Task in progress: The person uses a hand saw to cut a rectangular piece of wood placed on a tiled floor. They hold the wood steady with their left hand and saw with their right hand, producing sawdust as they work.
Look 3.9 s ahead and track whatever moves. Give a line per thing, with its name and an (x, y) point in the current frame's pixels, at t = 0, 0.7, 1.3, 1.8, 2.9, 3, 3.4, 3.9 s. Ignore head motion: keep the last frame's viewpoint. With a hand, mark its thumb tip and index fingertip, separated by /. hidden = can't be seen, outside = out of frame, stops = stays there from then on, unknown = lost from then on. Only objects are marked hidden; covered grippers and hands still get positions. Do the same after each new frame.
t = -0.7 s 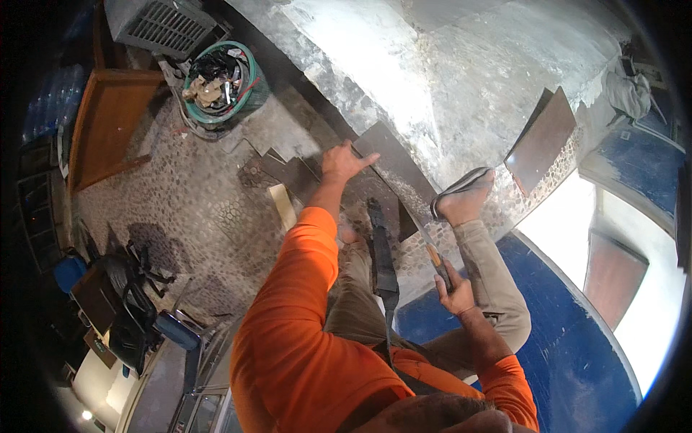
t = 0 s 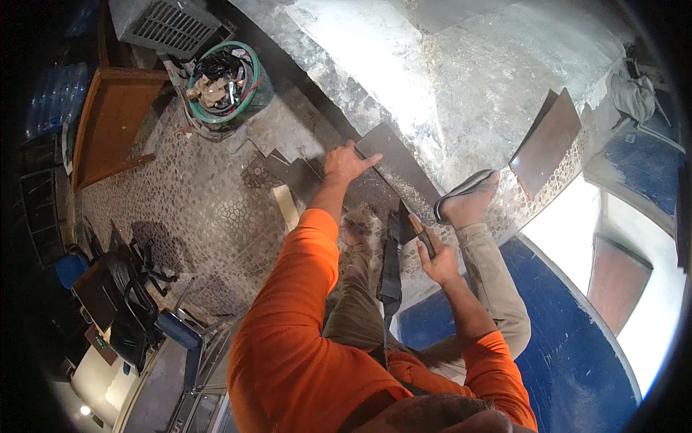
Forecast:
hand saw: (414, 221) (429, 239) (417, 228) (444, 272) (415, 286) (423, 292) (440, 293) (490, 273)
narrow dark brown wood board: (391, 179) (401, 180) (393, 177) (405, 197) (306, 191) (315, 191) stops
left hand: (378, 157)/(345, 142) (385, 158)/(353, 143) (381, 153)/(351, 142) (377, 154)/(364, 169) (276, 180)/(262, 175) (309, 197)/(296, 192) (337, 234)/(326, 229) (449, 187)/(429, 168)
right hand: (419, 244)/(427, 227) (433, 260)/(441, 244) (419, 238)/(424, 227) (433, 280)/(436, 272) (412, 293)/(418, 283) (418, 300)/(424, 289) (434, 300)/(441, 289) (492, 286)/(495, 280)

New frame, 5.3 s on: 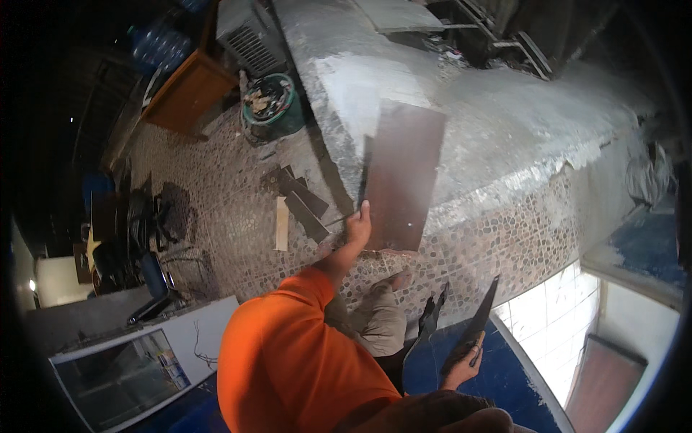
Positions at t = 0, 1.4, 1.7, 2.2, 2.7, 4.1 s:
hand saw: (479, 322) (305, 176) (297, 175) (308, 185) (306, 187) (315, 189)
wide glossy brown wood panel: (402, 176) (328, 190) (329, 190) (344, 194) (297, 183) (304, 180)
left hand: (366, 202)/(368, 215) (345, 235)/(338, 221) (345, 233)/(340, 218) (358, 233)/(361, 233) (316, 165)/(313, 168) (318, 159)/(314, 168)
right hand: (476, 348)/(480, 347) (309, 208)/(325, 198) (298, 204)/(314, 194) (310, 220)/(323, 210) (309, 219)/(323, 210) (319, 227)/(332, 215)

